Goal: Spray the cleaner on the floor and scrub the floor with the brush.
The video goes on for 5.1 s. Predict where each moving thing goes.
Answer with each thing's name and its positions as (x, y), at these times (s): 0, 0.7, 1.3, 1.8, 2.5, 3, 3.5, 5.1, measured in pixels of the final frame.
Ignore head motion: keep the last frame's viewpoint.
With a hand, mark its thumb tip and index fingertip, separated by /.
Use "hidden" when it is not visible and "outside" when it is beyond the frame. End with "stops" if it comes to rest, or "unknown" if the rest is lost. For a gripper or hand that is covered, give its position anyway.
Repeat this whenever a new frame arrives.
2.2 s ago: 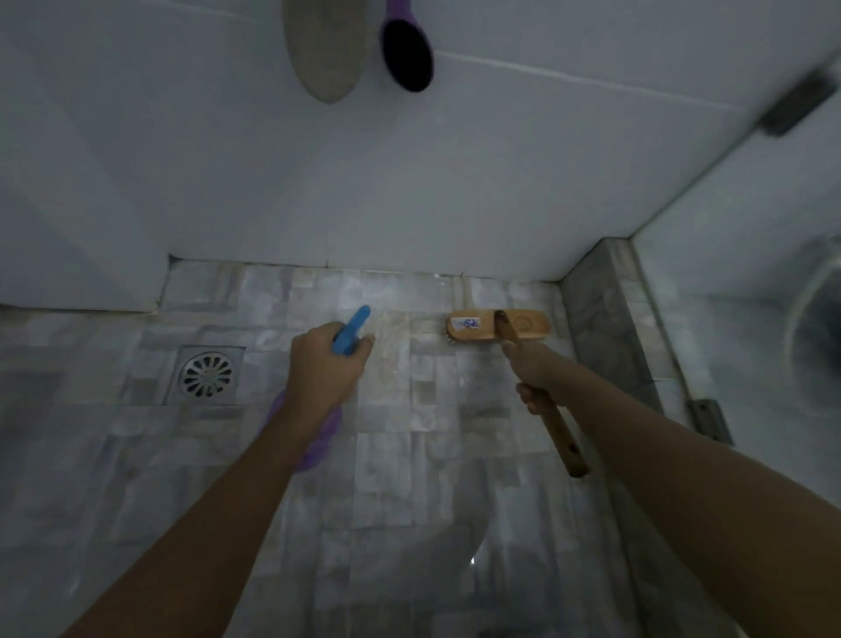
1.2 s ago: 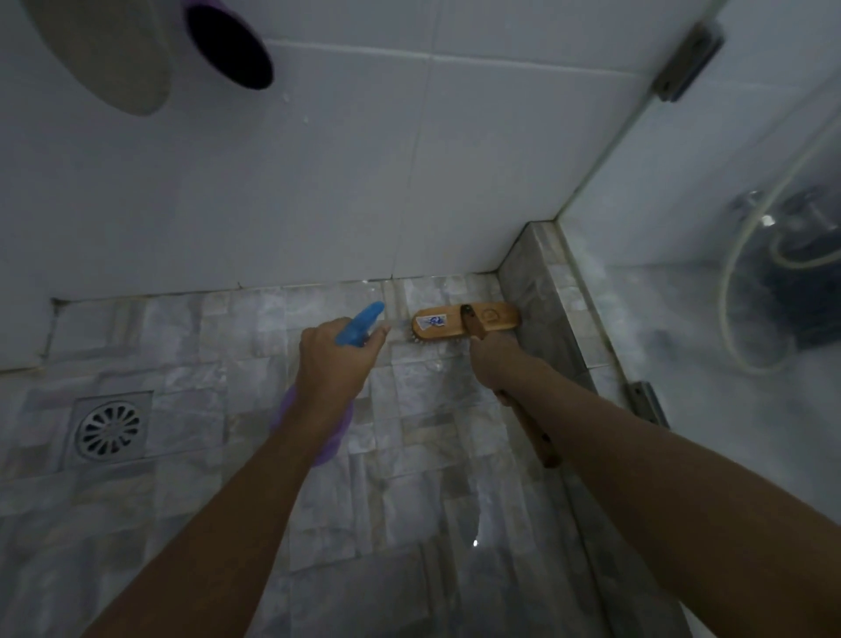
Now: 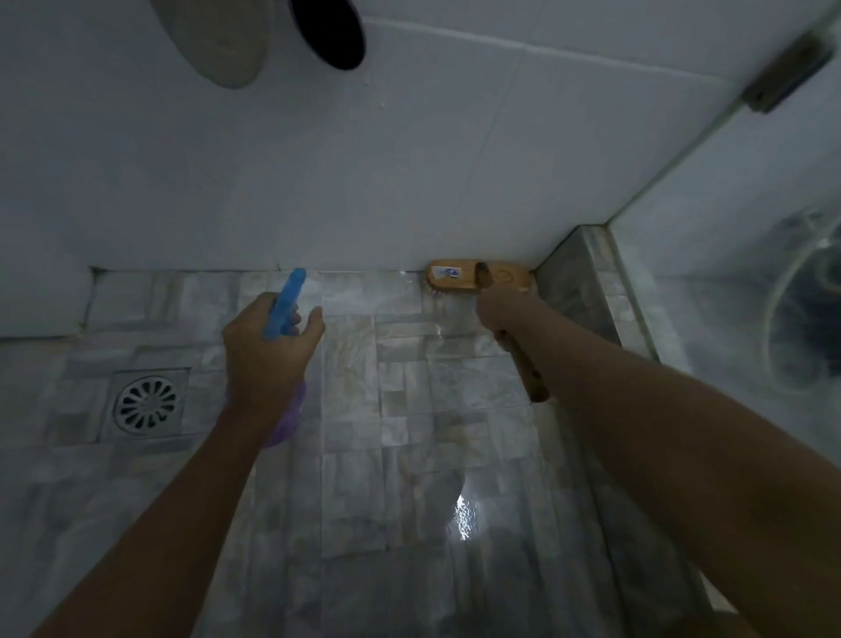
purple spray bottle with blue nozzle: (279, 358) (284, 365) (254, 443) (159, 497) (97, 487) (40, 499) (35, 495) (176, 472)
wooden scrub brush with long handle: (490, 291) (419, 294) (410, 425) (369, 379) (454, 343) (277, 357) (279, 337) (467, 346)
left hand: (317, 310)/(297, 321) (325, 322)/(306, 328) (301, 392)/(280, 402) (187, 415)/(184, 438) (136, 413)/(126, 443) (58, 418)/(56, 443) (43, 421)/(47, 438) (229, 418)/(223, 431)
right hand: (490, 304)/(489, 311) (417, 308)/(414, 310) (412, 440)/(415, 439) (366, 389)/(369, 392) (455, 360)/(456, 363) (271, 366)/(280, 374) (279, 354)/(292, 347) (468, 357)/(476, 379)

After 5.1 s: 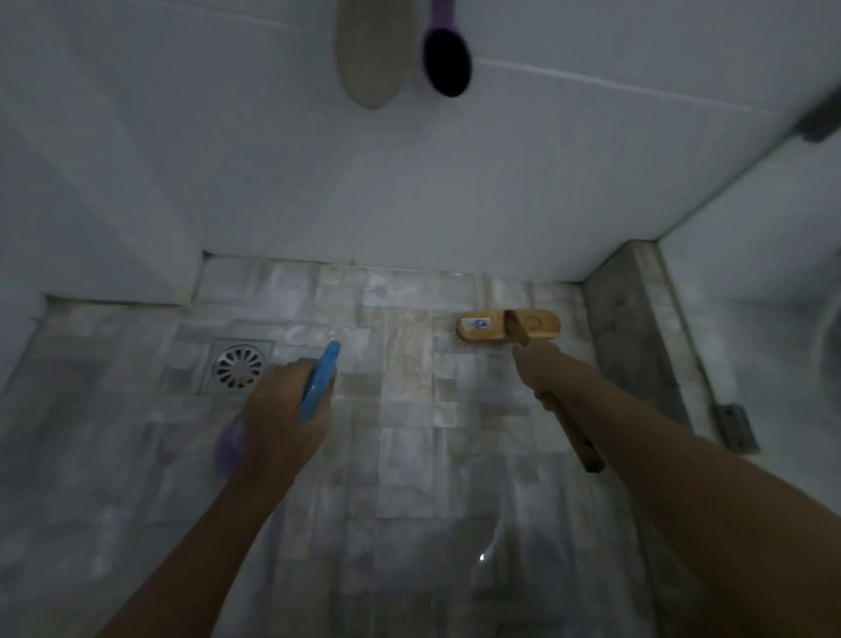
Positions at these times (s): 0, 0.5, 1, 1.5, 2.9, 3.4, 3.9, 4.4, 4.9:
purple spray bottle with blue nozzle: (280, 414) (386, 380) (387, 375) (382, 370) (380, 369) (373, 368) (370, 369) (379, 378) (328, 445)
wooden scrub brush with long handle: (522, 342) (537, 391) (534, 393) (532, 395) (576, 395) (569, 394) (540, 377) (518, 330) (500, 394)
left hand: (324, 375)/(316, 387) (457, 348)/(425, 370) (455, 342)/(420, 356) (433, 330)/(407, 346) (414, 324)/(397, 353) (397, 319)/(399, 331) (396, 320)/(386, 342) (434, 343)/(419, 343) (392, 394)/(357, 415)
right hand: (523, 352)/(528, 374) (534, 402)/(538, 413) unknown

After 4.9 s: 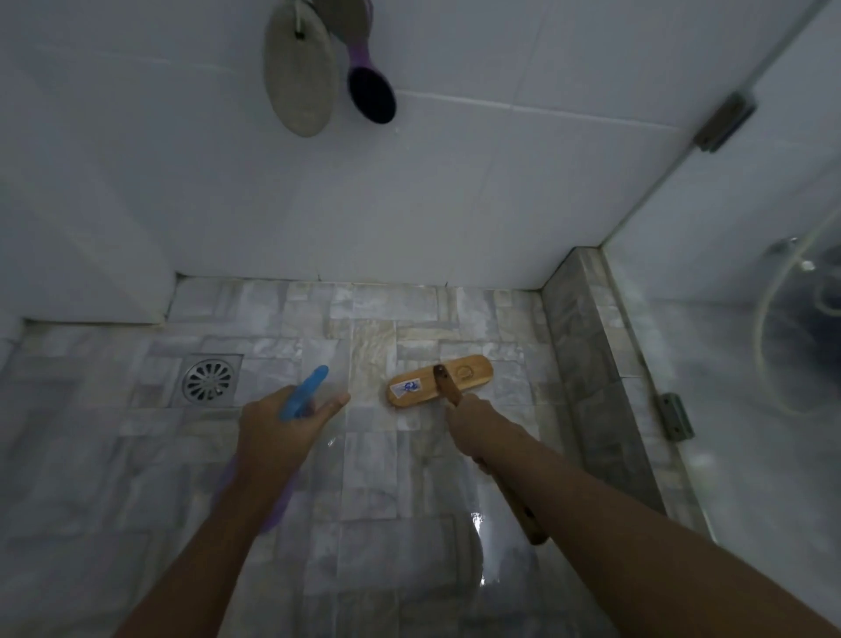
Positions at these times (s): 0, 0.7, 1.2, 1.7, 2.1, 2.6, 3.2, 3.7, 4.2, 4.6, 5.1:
purple spray bottle with blue nozzle: (279, 447) (271, 446) (251, 440) (191, 460) outside outside outside outside (14, 491) (22, 478) (9, 476)
wooden scrub brush with long handle: (453, 396) (438, 384) (390, 399) (312, 356) (271, 437) (223, 482) (78, 429) (84, 430) (342, 371) (230, 330) (185, 315)
left hand: (341, 397)/(309, 419) (341, 402)/(308, 420) (295, 378)/(274, 401) (229, 390)/(212, 415) (75, 496)/(46, 554) outside outside outside (55, 413)/(45, 445) (55, 407)/(46, 434) (39, 402)/(32, 427)
right hand: (447, 400)/(457, 410) (436, 390)/(442, 399) (393, 408)/(399, 412) (311, 361)/(323, 364) (268, 451)/(286, 459) (214, 490)/(244, 496) (73, 442)/(92, 440) (88, 433)/(107, 440) (334, 373)/(357, 389) (226, 332)/(247, 347) (194, 322)/(204, 328)

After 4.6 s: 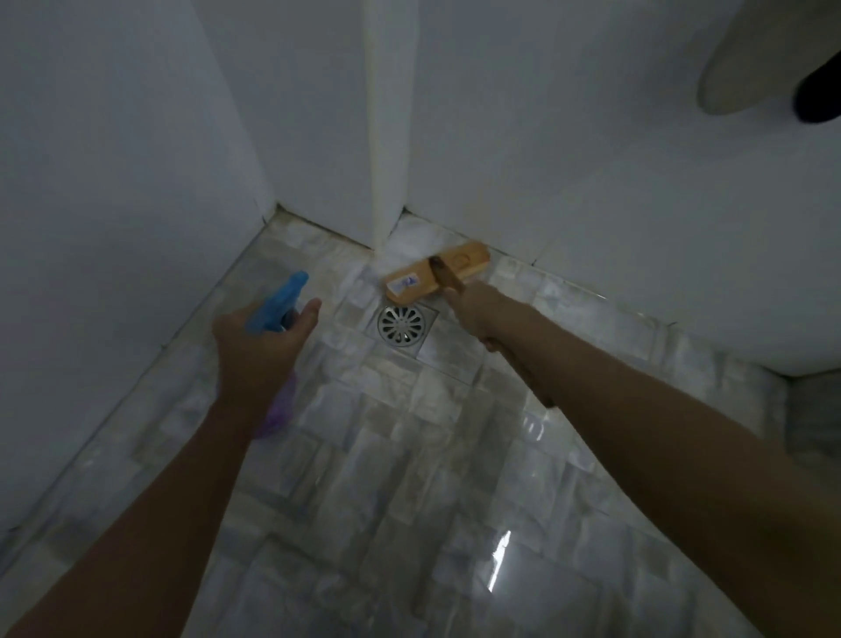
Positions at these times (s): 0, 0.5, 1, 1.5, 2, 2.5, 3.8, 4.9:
purple spray bottle with blue nozzle: (272, 355) (264, 349) (259, 353) (94, 558) outside outside (73, 559) (36, 539)
wooden scrub brush with long handle: (453, 287) (416, 254) (403, 272) (354, 405) (154, 440) (117, 511) (282, 395) (317, 344)
left hand: (313, 304)/(296, 324) (303, 294)/(288, 313) (298, 299)/(282, 317) (150, 472)/(127, 499) outside outside (125, 464)/(105, 507) (90, 452)/(80, 489)
right hand: (452, 289)/(458, 309) (422, 265)/(425, 273) (406, 292)/(412, 292) (356, 422)/(367, 439) (156, 460)/(173, 442) (107, 527)/(135, 518) (275, 410)/(287, 386) (313, 355)/(343, 373)

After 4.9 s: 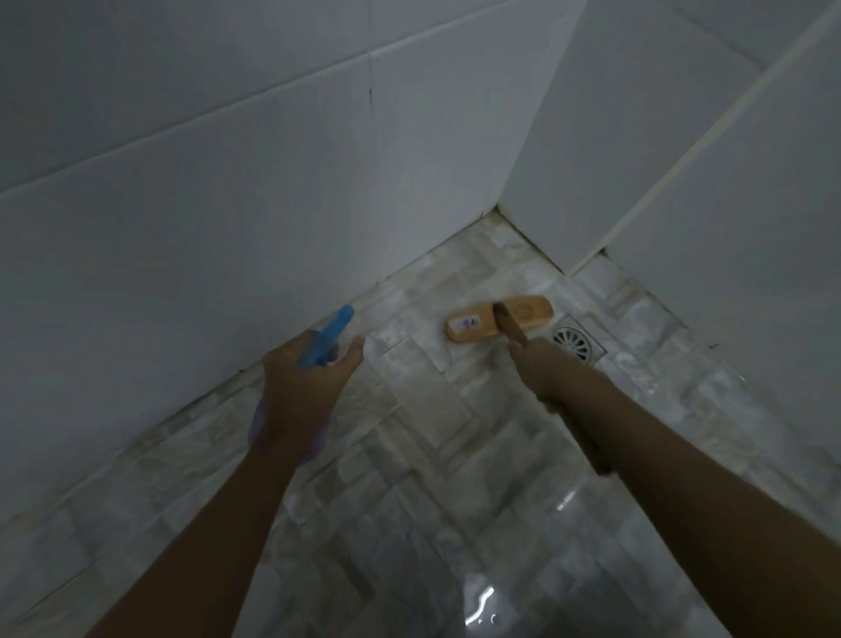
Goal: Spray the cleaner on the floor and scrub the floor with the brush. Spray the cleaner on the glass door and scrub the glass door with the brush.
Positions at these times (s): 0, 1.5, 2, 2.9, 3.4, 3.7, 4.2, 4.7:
purple spray bottle with blue nozzle: (302, 385) (505, 439) (595, 483) (661, 498) outside hidden hidden hidden
wooden scrub brush with long handle: (514, 334) (667, 518) (720, 588) (813, 611) outside hidden hidden hidden
left hand: (357, 341)/(333, 364) (541, 403)/(528, 424) (632, 459)/(609, 473) (706, 478)/(683, 496) outside unknown
right hand: (511, 342)/(522, 367) (665, 527)/(657, 555) (718, 602)/(696, 625) (819, 621)/outside outside unknown

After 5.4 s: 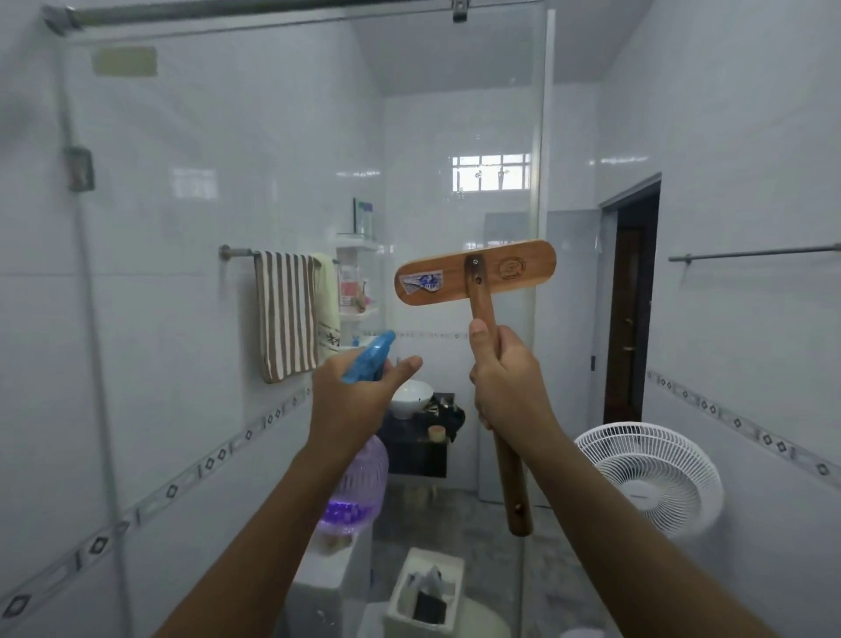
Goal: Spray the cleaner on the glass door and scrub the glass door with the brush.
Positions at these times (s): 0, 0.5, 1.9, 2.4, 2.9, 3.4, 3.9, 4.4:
purple spray bottle with blue nozzle: (356, 437) (336, 431) (348, 454) (283, 412) (183, 399) (144, 394) (80, 412) (19, 430)
wooden scrub brush with long handle: (482, 309) (463, 294) (463, 265) (421, 291) (368, 316) (328, 330) (257, 393) (218, 342)
left hand: (412, 357)/(392, 371) (388, 339)/(370, 354) (384, 374)/(373, 380) (322, 318)/(307, 334) (244, 310)/(229, 328) (207, 305)/(185, 327) (144, 316)/(123, 342) (90, 328)/(73, 354)
right hand: (478, 322)/(467, 346) (458, 308)/(449, 332) (452, 280)/(447, 299) (411, 302)/(404, 325) (357, 320)/(352, 346) (316, 336)/(313, 356) (243, 407)/(243, 427) (200, 347)/(203, 372)

